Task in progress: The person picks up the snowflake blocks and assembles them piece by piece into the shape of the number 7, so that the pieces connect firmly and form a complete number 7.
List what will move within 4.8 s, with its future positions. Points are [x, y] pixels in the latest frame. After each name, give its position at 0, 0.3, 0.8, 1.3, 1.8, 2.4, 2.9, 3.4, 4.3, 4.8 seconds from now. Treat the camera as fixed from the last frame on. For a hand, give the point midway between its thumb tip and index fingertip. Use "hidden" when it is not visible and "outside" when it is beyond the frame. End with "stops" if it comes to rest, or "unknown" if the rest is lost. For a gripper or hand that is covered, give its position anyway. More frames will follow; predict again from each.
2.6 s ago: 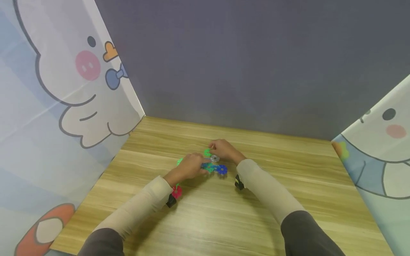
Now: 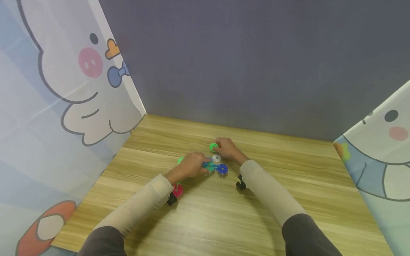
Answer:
green snowflake block: [214, 147] [217, 147] [223, 151] [230, 158] [231, 162] [232, 163] [233, 163] [233, 162] [231, 166] [230, 168]
right hand: [214, 150] [217, 152] [224, 156] [232, 164] [232, 166] [232, 167] [234, 167] [234, 167] [232, 171] [231, 164]

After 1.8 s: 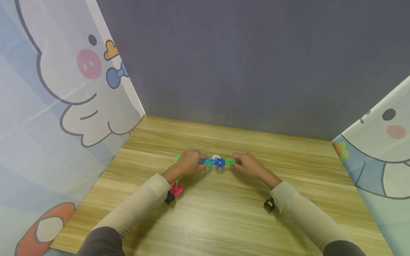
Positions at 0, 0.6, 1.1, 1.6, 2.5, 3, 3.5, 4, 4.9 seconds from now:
green snowflake block: [230, 162] [231, 162] [232, 163] [232, 162] [230, 166] [229, 168] [227, 169] stops
right hand: [232, 166] [232, 167] [233, 167] [233, 167] [231, 171] [231, 164] [223, 157] [211, 159] [208, 165]

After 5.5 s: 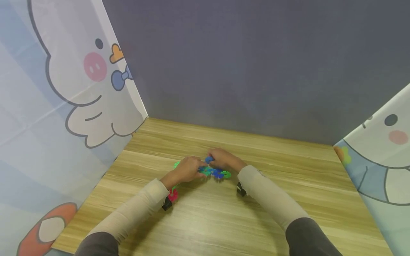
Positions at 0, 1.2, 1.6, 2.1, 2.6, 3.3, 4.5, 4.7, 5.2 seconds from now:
multicolored snowflake block assembly: [202, 170] [201, 168] [202, 166] [202, 165] [202, 165] [204, 165] [207, 166] [207, 163] [204, 160]
green snowflake block: [226, 175] [226, 171] [226, 170] [227, 168] [227, 168] [229, 168] [232, 168] [231, 165] [228, 164]
light blue snowflake block: [209, 159] [229, 161] [233, 164] [235, 167] [234, 169] [235, 170] [237, 169] [236, 167] [233, 167]
left hand: [206, 175] [206, 172] [206, 171] [206, 169] [207, 170] [209, 169] [212, 170] [212, 166] [216, 164]
right hand: [209, 165] [229, 163] [234, 169] [235, 172] [234, 174] [235, 173] [236, 171] [235, 169] [232, 168]

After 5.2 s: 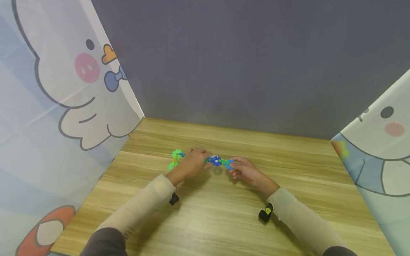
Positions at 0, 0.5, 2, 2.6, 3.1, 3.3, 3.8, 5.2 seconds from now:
multicolored snowflake block assembly: [200, 159] [194, 157] [182, 163] [179, 163] stops
green snowflake block: [224, 162] [220, 163] [210, 167] stops
light blue snowflake block: [229, 164] [226, 165] [215, 168] stops
white snowflake block: [216, 158] [216, 158] [216, 158] [216, 158] [214, 158] [214, 158] [217, 160] [220, 166]
left hand: [212, 162] [217, 164] [215, 173] [212, 172] stops
right hand: [229, 166] [226, 167] [217, 168] [218, 159] [216, 160] [215, 161] [218, 162] [220, 169]

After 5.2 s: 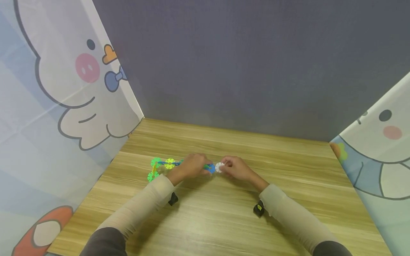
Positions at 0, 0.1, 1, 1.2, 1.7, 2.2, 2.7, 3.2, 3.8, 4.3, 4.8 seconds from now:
multicolored snowflake block assembly: [178, 164] [178, 164] [178, 165] [178, 165] [177, 164] [179, 165] [179, 164] [180, 163] [182, 159] [186, 157] [201, 153]
green snowflake block: [207, 167] [207, 167] [207, 166] [207, 165] [206, 165] [208, 165] [209, 163] [211, 162] [212, 160] [214, 157] [221, 155]
light blue snowflake block: [212, 169] [212, 169] [212, 167] [212, 166] [212, 166] [214, 166] [215, 164] [216, 164] [218, 162] [221, 159] [228, 158]
white snowflake block: [220, 167] [220, 167] [220, 166] [219, 165] [219, 164] [221, 165] [222, 162] [223, 161] [224, 161] [228, 159] [235, 157]
left hand: [211, 172] [211, 172] [212, 170] [211, 169] [211, 169] [213, 169] [214, 166] [215, 166] [218, 165] [219, 159] [208, 151]
right hand: [220, 170] [219, 171] [219, 172] [219, 171] [219, 171] [220, 171] [220, 168] [222, 167] [223, 167] [227, 164] [235, 163]

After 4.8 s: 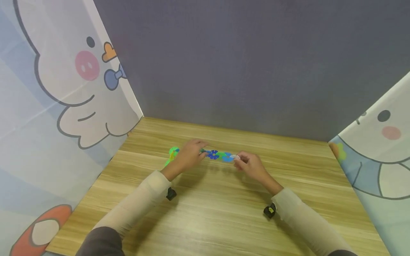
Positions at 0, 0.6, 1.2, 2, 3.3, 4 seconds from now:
multicolored snowflake block assembly: [201, 152] [212, 145] [214, 145] [216, 143] [227, 156] [228, 162]
green snowflake block: [221, 155] [234, 151] [236, 152] [234, 159] [229, 180] [228, 184]
light blue snowflake block: [228, 158] [242, 155] [244, 156] [239, 166] [228, 188] [227, 191]
white snowflake block: [235, 157] [249, 155] [251, 158] [245, 170] [230, 193] [229, 195]
left hand: [208, 150] [186, 145] [187, 146] [193, 133] [216, 137] [219, 143]
right hand: [235, 163] [248, 161] [250, 164] [245, 178] [228, 200] [227, 202]

